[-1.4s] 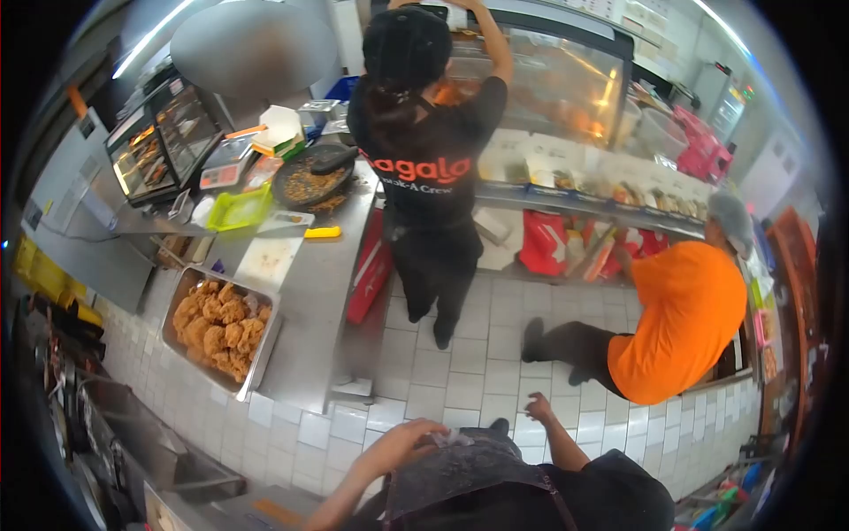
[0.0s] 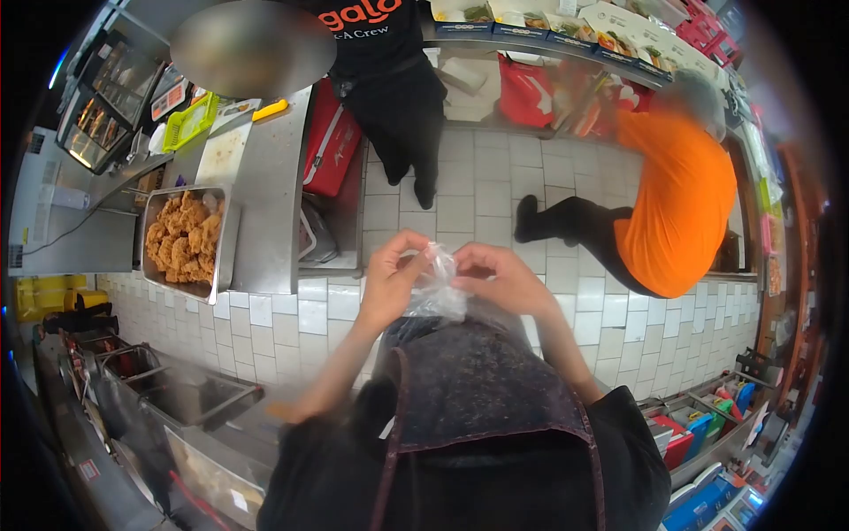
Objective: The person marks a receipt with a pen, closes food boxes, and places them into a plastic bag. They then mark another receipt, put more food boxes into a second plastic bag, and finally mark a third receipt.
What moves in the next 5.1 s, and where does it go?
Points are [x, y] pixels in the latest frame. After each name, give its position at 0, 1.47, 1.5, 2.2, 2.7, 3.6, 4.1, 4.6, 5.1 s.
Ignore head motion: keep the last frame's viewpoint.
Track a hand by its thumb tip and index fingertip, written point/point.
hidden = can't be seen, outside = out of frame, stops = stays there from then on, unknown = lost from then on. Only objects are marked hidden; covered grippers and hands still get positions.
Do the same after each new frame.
clear plastic glove: [436, 281] [478, 396] [480, 395] outside [618, 511] [698, 417] [718, 268] [761, 177] [766, 148]
left hand: [433, 254]/[432, 252] [453, 349]/[452, 343] [452, 349]/[451, 343] [461, 347]/[465, 339] [572, 467]/[583, 398] [642, 352]/[634, 354] [609, 267]/[599, 256] [694, 181]/[689, 187] [728, 167]/[722, 168]
right hand: [456, 288]/[450, 268] [510, 346]/[509, 339] [511, 346]/[510, 340] [486, 418]/[490, 412] [687, 412]/[680, 393] [648, 381]/[642, 370] [694, 246]/[684, 247] [729, 201]/[726, 201] [739, 170]/[742, 166]

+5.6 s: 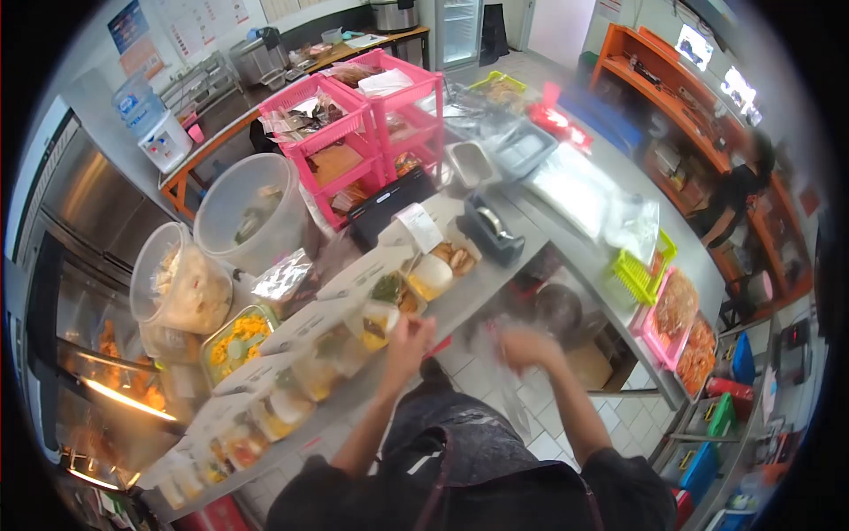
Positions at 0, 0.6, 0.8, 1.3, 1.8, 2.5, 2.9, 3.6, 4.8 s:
clear plastic glove: [497, 365] [480, 323] [472, 304] [456, 268] [443, 234] [426, 190] stops
white paper receipt: [419, 226] [414, 221] [424, 222] [427, 220] [436, 205] [444, 259] [452, 306] [534, 264] [496, 242]
purple pen: hidden hidden [480, 176] [462, 241] [604, 122] [523, 243] [528, 217] [483, 214] [502, 220]
dark grey tape dispenser: [492, 230] [492, 230] [492, 230] [492, 230] [492, 230] [492, 230] [492, 230] [508, 238] [534, 208]
left hand: [430, 319]/[425, 327] [421, 222]/[411, 216] [430, 233]/[422, 230] [429, 231]/[416, 226] [441, 222]/[413, 199] [463, 287]/[405, 245] [478, 325]/[410, 300] [541, 289]/[499, 272] [508, 265]/[472, 229]
right hand: [509, 360]/[512, 355] [474, 185]/[479, 174] [479, 175]/[476, 175] [464, 247]/[462, 251] [613, 94]/[601, 88] [533, 247]/[519, 242] [528, 226]/[523, 213] [485, 228]/[496, 200] [487, 232]/[489, 234]

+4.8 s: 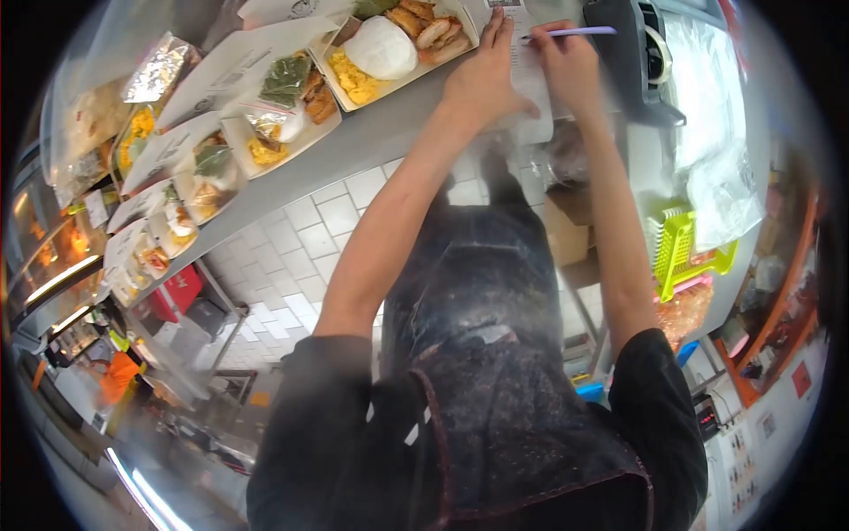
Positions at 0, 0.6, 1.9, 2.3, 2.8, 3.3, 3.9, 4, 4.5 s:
white paper receipt: [528, 73] [534, 72] outside stops
orange Mang Katsu food box: [393, 46] [393, 46] [392, 48] [434, 65] [446, 60] [437, 55] [457, 72] [459, 82] [466, 79]
left hand: [535, 106]/[504, 15] [539, 108]/outside [511, 79]/[512, 32] [501, 120]/[510, 94] [424, 61]/[388, 27] [387, 83]/[369, 67] [366, 94]/[380, 93] [386, 107]/[389, 100] [444, 127]/[436, 49]
right hand: [531, 34]/[534, 36] [532, 45]/[533, 44] [537, 55]/[545, 25] [555, 12]/outside [502, 69]/[526, 38] [494, 21]/outside [513, 29]/[516, 20] [512, 57]/[513, 32] [517, 109]/[458, 73]

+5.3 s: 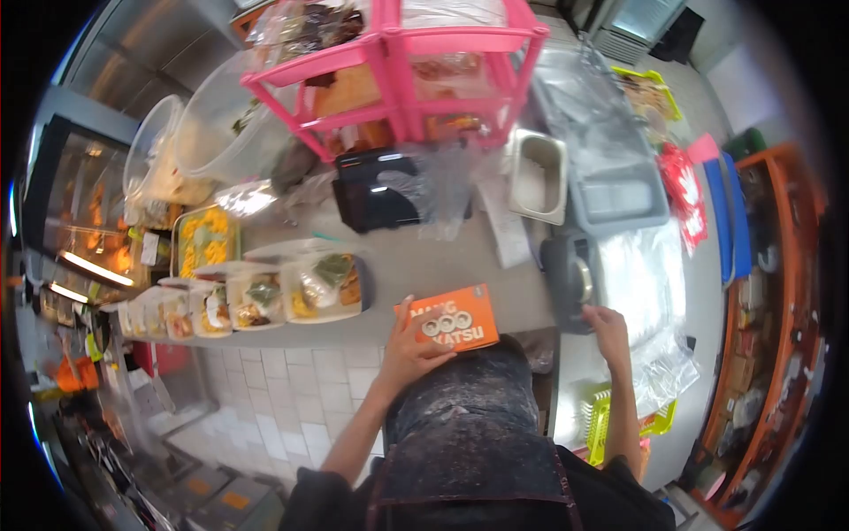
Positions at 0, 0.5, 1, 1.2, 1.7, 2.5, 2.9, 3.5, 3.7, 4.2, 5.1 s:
orange Mang Katsu food box: [447, 323] [451, 315] [452, 311] [456, 304] [456, 304] [444, 312] [424, 283] stops
orange Mang Katsu food box: [324, 287] [324, 287] [324, 287] [324, 287] [324, 287] [370, 259] [420, 295] [427, 312] [426, 314] [431, 322] [433, 317]
left hand: [450, 357]/[449, 348] [456, 351]/[451, 344] [458, 348]/[450, 339] [462, 338]/[453, 331] [453, 338]/[448, 330] [446, 345]/[438, 333] [380, 334]/[368, 317] [402, 331]/[376, 310] [375, 320]/[376, 316] [415, 336]/[387, 300] [428, 358]/[434, 345]
right hand: [588, 310]/[589, 320] [594, 336]/[595, 348] [549, 347]/[549, 357] [478, 335]/[480, 347] [484, 328]/[489, 333] [417, 256]/[415, 246] [486, 258]/[481, 248] [462, 301]/[476, 267] [458, 294]/[484, 258] [457, 325]/[452, 270] [578, 315]/[599, 285]

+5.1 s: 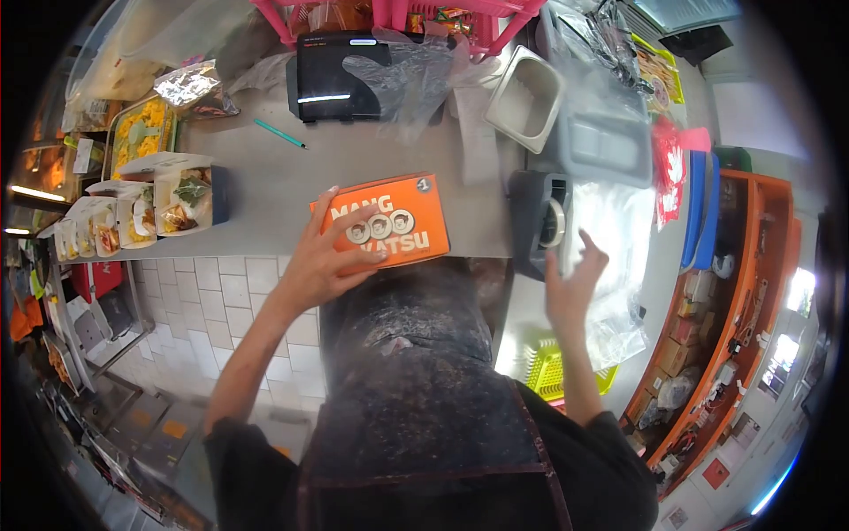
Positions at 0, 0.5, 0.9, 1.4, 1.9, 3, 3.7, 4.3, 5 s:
orange Mang Katsu food box: [377, 185] [377, 185] [354, 192] [367, 203] [379, 213] [404, 208] stops
orange Mang Katsu food box: [382, 226] [383, 223] [386, 220] [388, 217] [394, 205] [386, 206] stops
orange Mang Katsu food box: [187, 200] [187, 200] [187, 200] [187, 200] [187, 200] [257, 187] [256, 205] [252, 209] [262, 198]
left hand: [370, 274]/[378, 260] [379, 273]/[377, 260] [382, 262]/[379, 249] [359, 265]/[355, 251] [338, 251]/[335, 182] [211, 202]/[209, 183] [228, 242]/[218, 181] [221, 259]/[234, 242] [255, 244]/[242, 226]
right hand: [546, 254]/[575, 227] [558, 282]/[551, 288] [524, 301]/[519, 304] [421, 252]/[433, 252] [330, 279]/[342, 267] [263, 177]/[285, 149] [258, 234]/[225, 190] [262, 251]/[236, 226] [443, 280]/[443, 264]

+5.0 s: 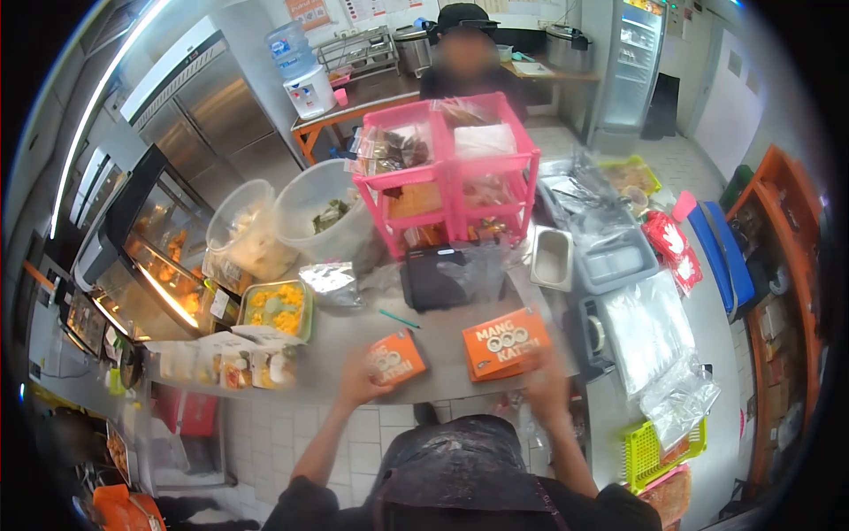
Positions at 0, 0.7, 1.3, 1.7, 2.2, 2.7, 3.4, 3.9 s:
orange Mang Katsu food box: [391, 361] [527, 325] [520, 330] [531, 330] stops
orange Mang Katsu food box: [275, 369] [275, 369] [275, 369] [275, 369] [301, 362] [360, 365] [370, 368] [373, 366]
left hand: [391, 387]/[381, 374] [534, 361]/[519, 335] [618, 518]/[677, 481] [345, 370]/[345, 347] [344, 374]/[328, 351] [342, 377]/[331, 355] [342, 363]/[342, 353] [359, 394]/[366, 362]
right hand: [526, 372]/[523, 362] [616, 366]/[611, 368] [541, 357]/[538, 370] [543, 357]/[543, 362] [514, 331]/[540, 314] [380, 357]/[394, 340] [379, 372]/[407, 347] [394, 387]/[367, 375]

